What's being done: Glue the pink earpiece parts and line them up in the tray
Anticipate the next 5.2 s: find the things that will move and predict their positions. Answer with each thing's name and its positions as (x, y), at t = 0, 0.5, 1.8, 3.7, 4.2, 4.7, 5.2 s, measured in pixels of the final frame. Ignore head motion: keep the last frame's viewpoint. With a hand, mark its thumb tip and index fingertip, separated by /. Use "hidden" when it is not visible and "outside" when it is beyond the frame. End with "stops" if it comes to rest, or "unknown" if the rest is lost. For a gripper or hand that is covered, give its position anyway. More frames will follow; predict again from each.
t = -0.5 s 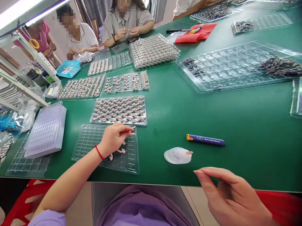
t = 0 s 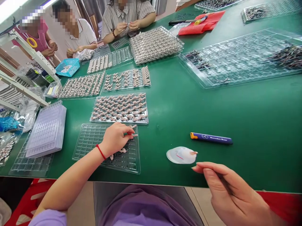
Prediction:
translucent glue bottle: (181, 155) (181, 155) (170, 161) hidden hidden hidden (155, 189)
pink earpiece shell: (134, 136) (132, 125) stops
pink earpiece shell: (115, 133) (115, 132) (140, 157) (129, 171) (129, 171) (140, 191) (146, 208)
left hand: (131, 136)/(134, 136) (119, 135)/(115, 135) (143, 158)/(144, 157) (123, 178)/(129, 173) (123, 178)/(129, 173) (142, 197)/(144, 190) (146, 213)/(151, 206)

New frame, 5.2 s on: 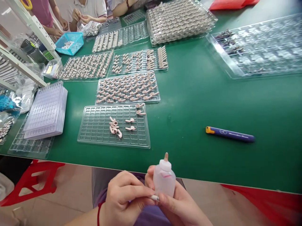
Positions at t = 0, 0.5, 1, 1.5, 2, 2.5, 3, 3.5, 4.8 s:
translucent glue bottle: (164, 180) (163, 184) (169, 188) (224, 158) (227, 152) (228, 153) (227, 152) (227, 153) (194, 163)
pink earpiece shell: (154, 198) (154, 206) (155, 207) (140, 143) (134, 106) (133, 106) (128, 106) stops
pink earpiece shell: (112, 119) (112, 119) (112, 119) (112, 119) hidden hidden hidden (111, 121) (135, 151)
left hand: (153, 202)/(158, 195) (152, 205)/(160, 203) (146, 203)/(159, 201) (135, 144)/(139, 141) (130, 108)/(132, 106) (130, 109)/(133, 108) (124, 107)/(127, 103) (113, 119)/(112, 122) (137, 158)/(137, 154)
right hand: (161, 193)/(150, 176) (162, 202)/(148, 181) (162, 201)/(153, 181) (197, 159)/(202, 147) (202, 153)/(207, 142) (203, 153)/(207, 142) (201, 153)/(206, 143) (200, 153)/(205, 142) (184, 167)/(187, 150)

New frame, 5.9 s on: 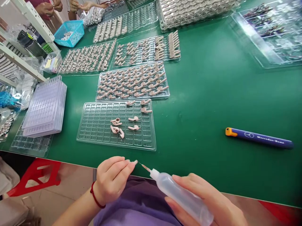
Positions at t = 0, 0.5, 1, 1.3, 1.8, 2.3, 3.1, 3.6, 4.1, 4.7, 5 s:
translucent glue bottle: (182, 196) (180, 196) (192, 186) (182, 184) (182, 190) (179, 193) (178, 197) (181, 198) (258, 169) (259, 173) (258, 173)
pink earpiece shell: (134, 163) (134, 163) (138, 169) (158, 196) (166, 212) (167, 221) (164, 223) (168, 223) (147, 131) (146, 116) (146, 118)
left hand: (128, 168)/(136, 165) (128, 168)/(135, 166) (133, 171)/(139, 169) (153, 197)/(156, 194) (168, 215)/(171, 206) (169, 220)/(174, 215) (161, 216)/(169, 216) (156, 215)/(170, 213) (143, 131)/(148, 131) (139, 119)/(139, 118) (135, 119)/(131, 119)
right hand: (175, 195)/(172, 178) (173, 193)/(170, 178) (177, 186)/(179, 164) (169, 190)/(164, 173) (174, 206)/(164, 182) (174, 216)/(161, 186) (168, 215)/(162, 187) (172, 213)/(165, 184) (221, 167)/(231, 155) (219, 169)/(229, 157) (220, 169)/(230, 157)

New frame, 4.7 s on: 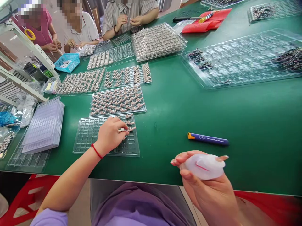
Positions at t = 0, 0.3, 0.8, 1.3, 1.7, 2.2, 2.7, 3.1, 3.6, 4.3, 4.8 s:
translucent glue bottle: (204, 166) (203, 166) (169, 174) (158, 182) (156, 178) (161, 192) (167, 190) (161, 188) (163, 192) (164, 191) (163, 182)
pink earpiece shell: (121, 130) (121, 130) (132, 169) (135, 185) (133, 182) (122, 170) (123, 172) (136, 189) (139, 197) (140, 200) (126, 179)
left hand: (127, 131)/(127, 131) (124, 131)/(121, 131) (128, 166)/(127, 166) (130, 178)/(136, 181) (137, 184)/(136, 185) (123, 174)/(127, 174) (122, 175)/(126, 172) (139, 191)/(143, 195) (144, 200)/(149, 207) (147, 204)/(152, 210) (128, 185)/(132, 181)
right hand: (181, 166)/(188, 157) (181, 166)/(188, 157) (161, 178)/(166, 158) (144, 185)/(149, 167) (150, 185)/(151, 165) (156, 195)/(154, 177) (159, 194)/(157, 176) (146, 188)/(153, 181) (147, 194)/(153, 184) (148, 197)/(153, 184) (157, 189)/(156, 170)

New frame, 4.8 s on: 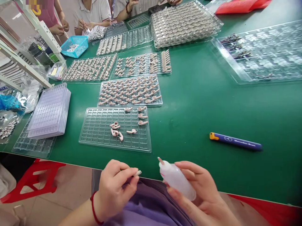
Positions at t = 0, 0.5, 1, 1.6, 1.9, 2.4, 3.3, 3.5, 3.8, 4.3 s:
translucent glue bottle: (177, 180) (175, 194) (173, 194) (186, 193) (176, 180) (169, 185) (197, 177) (215, 167) (220, 165) (221, 164)
pink earpiece shell: (137, 173) (133, 165) (134, 164) (134, 164) (152, 186) (163, 206) (155, 173) (147, 142) (146, 131) (143, 131)
left hand: (137, 179)/(142, 175) (130, 168)/(134, 164) (130, 168)/(135, 164) (131, 169)/(135, 165) (145, 189)/(152, 184) (154, 203)/(167, 203) (153, 173)/(156, 174) (146, 142)/(146, 148) (144, 131)/(143, 137) (135, 133)/(132, 129)
right hand: (170, 186)/(169, 167) (170, 197)/(165, 178) (170, 196)/(164, 177) (173, 193)/(173, 175) (165, 185)/(165, 171) (172, 205)/(158, 186) (195, 186)/(180, 167) (207, 171)/(203, 158) (212, 168)/(205, 157) (212, 169)/(205, 153)

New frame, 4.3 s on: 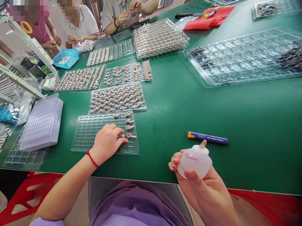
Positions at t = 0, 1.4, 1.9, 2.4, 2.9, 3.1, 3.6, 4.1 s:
translucent glue bottle: (195, 162) (154, 181) (161, 190) (160, 189) (160, 190) (160, 190) (164, 179) (156, 181)
pink earpiece shell: (121, 136) (134, 183) (123, 167) (123, 166) (123, 166) (123, 166) (130, 179) (142, 197)
left hand: (125, 139)/(122, 135) (135, 184)/(136, 183) (122, 172)/(124, 169) (122, 172)/(125, 169) (122, 171)/(125, 168) (122, 171)/(125, 169) (130, 183)/(133, 177) (145, 202)/(147, 198)
right hand: (187, 167)/(184, 153) (144, 187)/(148, 169) (159, 191)/(152, 176) (157, 189)/(150, 175) (158, 191)/(151, 177) (158, 190)/(150, 176) (152, 185)/(156, 171) (152, 196)/(145, 179)

